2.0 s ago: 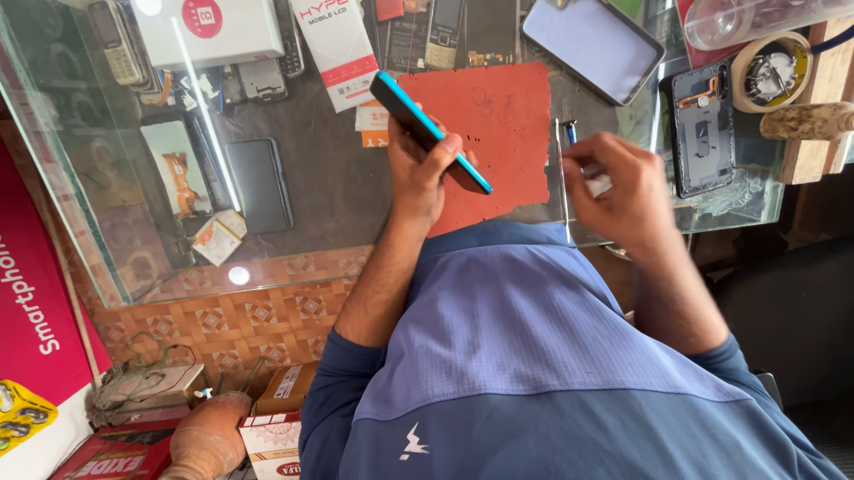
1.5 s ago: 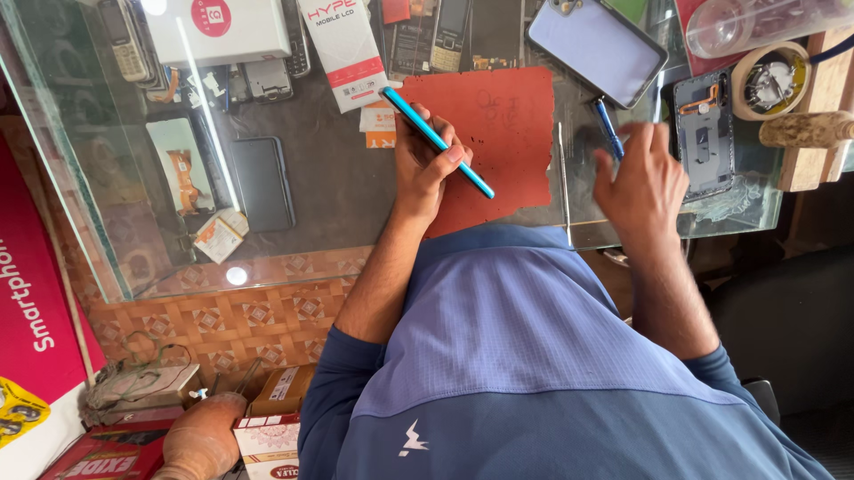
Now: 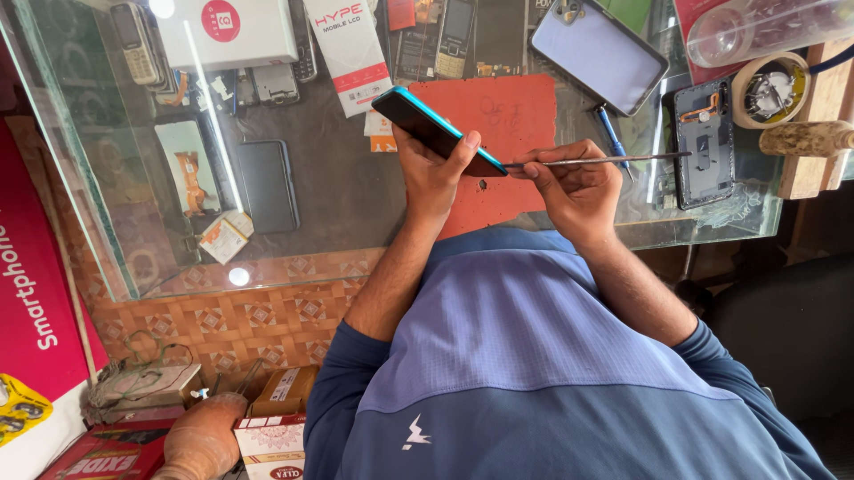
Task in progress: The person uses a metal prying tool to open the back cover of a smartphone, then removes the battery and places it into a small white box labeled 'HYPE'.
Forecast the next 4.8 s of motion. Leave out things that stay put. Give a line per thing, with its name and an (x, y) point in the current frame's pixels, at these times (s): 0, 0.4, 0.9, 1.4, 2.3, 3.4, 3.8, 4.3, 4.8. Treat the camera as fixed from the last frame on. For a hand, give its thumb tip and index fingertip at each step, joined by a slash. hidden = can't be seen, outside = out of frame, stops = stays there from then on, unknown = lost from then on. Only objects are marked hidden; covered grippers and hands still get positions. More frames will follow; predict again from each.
turquoise smartphone: (439, 132) (441, 131) (440, 128) (439, 125) (453, 115) (455, 113) (438, 112) (434, 114) (424, 118)
metal prying tool: (598, 160) (598, 165) (561, 190) (551, 230) (501, 138) (526, 133) (571, 94) (621, 47) (515, 156)
turquoise SIM tray: hidden hidden hidden hidden hidden (510, 167) (541, 125) (588, 63) (588, 63)
small SIM card: hidden hidden hidden hidden hidden (507, 167) (589, 79) stops
left hand: (473, 135)/(431, 111) (475, 133)/(431, 107) (479, 129)/(430, 105) (479, 121)/(423, 105) (497, 122)/(439, 99) (495, 121)/(440, 93) (475, 114)/(431, 91) (469, 116)/(430, 97) (443, 110)/(419, 93)
right hand: (535, 166)/(543, 156) (533, 167)/(542, 161) (525, 170)/(529, 169) (512, 173)/(514, 178) (504, 164)/(517, 166) (529, 161)/(536, 164) (560, 114)/(564, 128) (605, 68)/(607, 62) (501, 165)/(506, 155)

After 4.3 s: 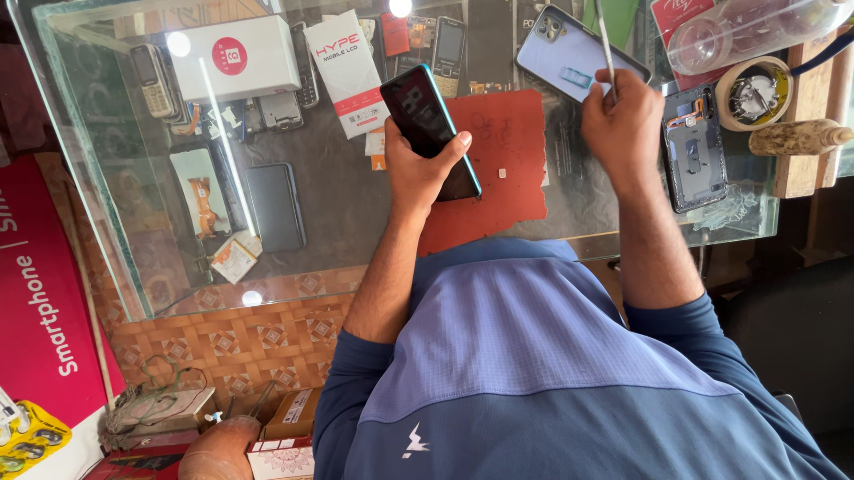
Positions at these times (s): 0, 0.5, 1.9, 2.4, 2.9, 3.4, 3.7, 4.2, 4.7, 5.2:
metal prying tool: (608, 60) (513, 169) (586, 164) (585, 172) (566, 176) (549, 207) (538, 190) (578, 106) (582, 164) (579, 166)
left hand: (465, 132)/(427, 116) (440, 128)/(416, 113) (432, 134)/(371, 118) (436, 129)/(374, 115) (437, 123)/(376, 110) (432, 118)/(374, 110) (453, 125)/(391, 110) (419, 121)/(364, 108) (430, 124)/(369, 111) (433, 122)/(372, 109)
right hand: (595, 81)/(597, 75) (499, 178)/(504, 168) (525, 162)/(536, 156) (518, 164)/(530, 159) (516, 164)/(525, 162) (497, 163)/(506, 168) (501, 162)/(511, 167) (534, 159)/(542, 128) (511, 163)/(527, 155) (513, 162)/(528, 156)

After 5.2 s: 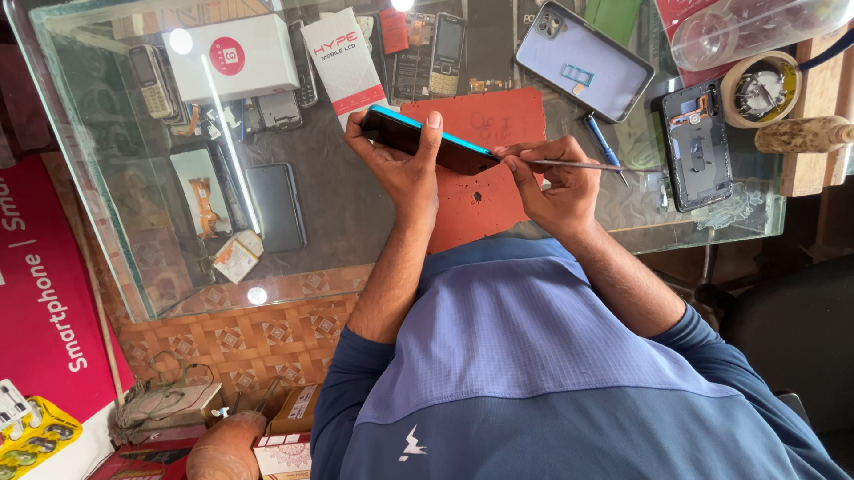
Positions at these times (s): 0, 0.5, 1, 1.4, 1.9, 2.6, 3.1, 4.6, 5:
metal prying tool: (580, 164) (553, 184) (545, 179) (583, 181) (553, 190) (541, 162) hidden (539, 153) (525, 230)
right hand: (514, 160)/(529, 154) (505, 158)/(519, 164) (499, 156)/(514, 160) (514, 164)/(528, 164) (504, 162)/(519, 169) (499, 146)/(515, 150) (497, 140)/(513, 151) (492, 138)/(507, 141) (483, 167)/(498, 184)

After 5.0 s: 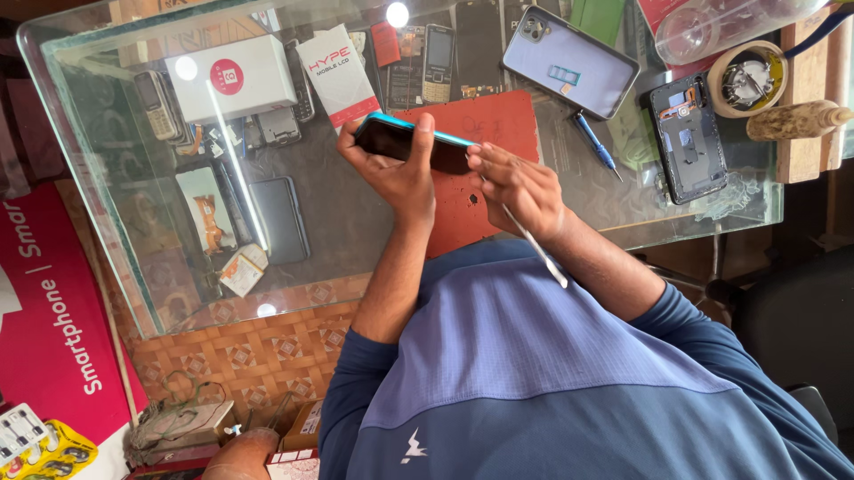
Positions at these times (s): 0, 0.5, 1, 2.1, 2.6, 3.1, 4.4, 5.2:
turquoise smartphone: (416, 144) (417, 145) (413, 146) (436, 152) (435, 147) (449, 152) (477, 180) (477, 177)
metal prying tool: (523, 229) (524, 178) (510, 214) (538, 185) (511, 220) (538, 210) (607, 192) (619, 144)
left hand: (423, 123)/(366, 118) (417, 118)/(383, 124) (424, 122)/(384, 127) (440, 148)/(420, 134) (446, 143)/(422, 132) (491, 158)/(436, 133) (518, 179)/(462, 169) (522, 177)/(463, 168)
right hand: (478, 170)/(494, 186) (471, 155)/(496, 158) (455, 154)/(478, 168) (482, 164)/(508, 164) (470, 156)/(492, 174) (482, 165)/(505, 169) (532, 181)/(554, 183) (526, 167)/(546, 157)

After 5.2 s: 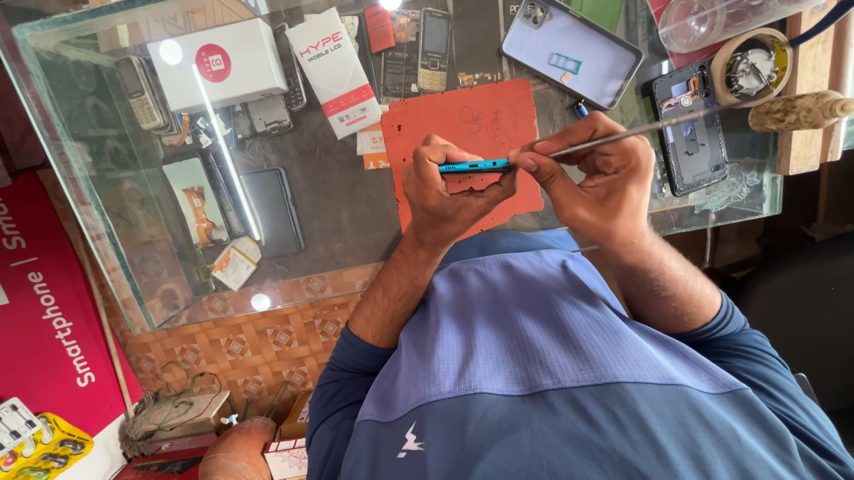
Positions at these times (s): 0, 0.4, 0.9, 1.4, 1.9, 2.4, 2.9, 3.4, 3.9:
turquoise smartphone: (475, 168) (480, 166) (480, 151) (479, 154) (476, 144) (433, 135) (410, 145) (418, 141) (421, 139)
metal prying tool: (621, 135) (568, 250) (537, 266) (550, 252) (599, 199) (541, 223) (574, 203) (564, 184) (557, 175)
left hand: (520, 168)/(460, 159) (523, 193)/(464, 147) (516, 170)/(472, 120) (514, 158)/(470, 123) (498, 169)/(475, 143) (433, 137)/(431, 126) (436, 142)/(396, 121) (441, 140)/(400, 122) (456, 136)/(399, 119)
right hand: (525, 158)/(545, 148) (481, 194)/(506, 196) (474, 171)/(505, 190) (473, 168)/(494, 176) (505, 135)/(527, 144) (497, 158)/(525, 177) (506, 168)/(528, 168) (508, 165)/(526, 169) (507, 157)/(524, 159)

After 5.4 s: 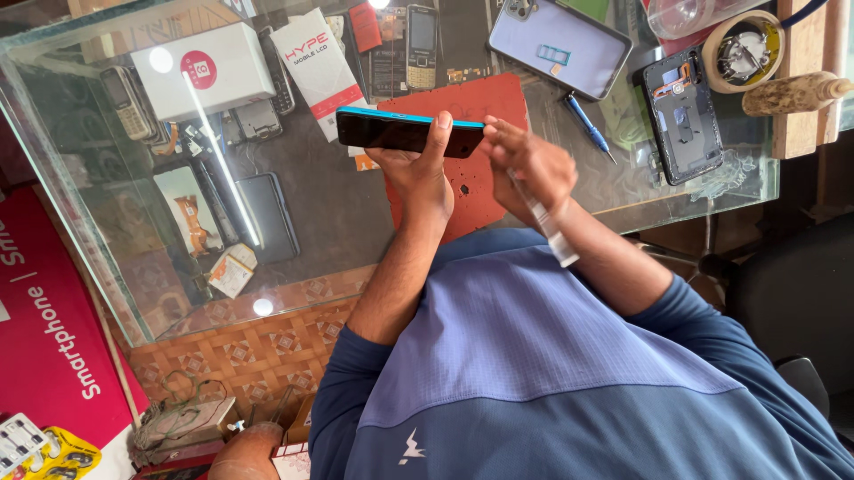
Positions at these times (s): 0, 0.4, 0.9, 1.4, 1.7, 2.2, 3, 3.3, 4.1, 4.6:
metal prying tool: (536, 211) (542, 135) (582, 154) (569, 166) (527, 222) (555, 113) (531, 214) (540, 205) (564, 184) hidden
left hand: (443, 120)/(392, 114) (447, 121)/(390, 112) (431, 126)/(386, 117) (446, 129)/(396, 121) (451, 124)/(392, 111) (456, 126)/(392, 110) (423, 127)/(382, 116) (427, 126)/(378, 114) stops
right hand: (490, 134)/(508, 155) (497, 126)/(515, 130) (513, 134)/(518, 130) (512, 146)/(521, 147) (500, 151)/(503, 162) (510, 124)/(518, 122) (488, 149)/(499, 164) (494, 135)/(508, 154) (494, 155)/(509, 158) (490, 140)/(503, 140)

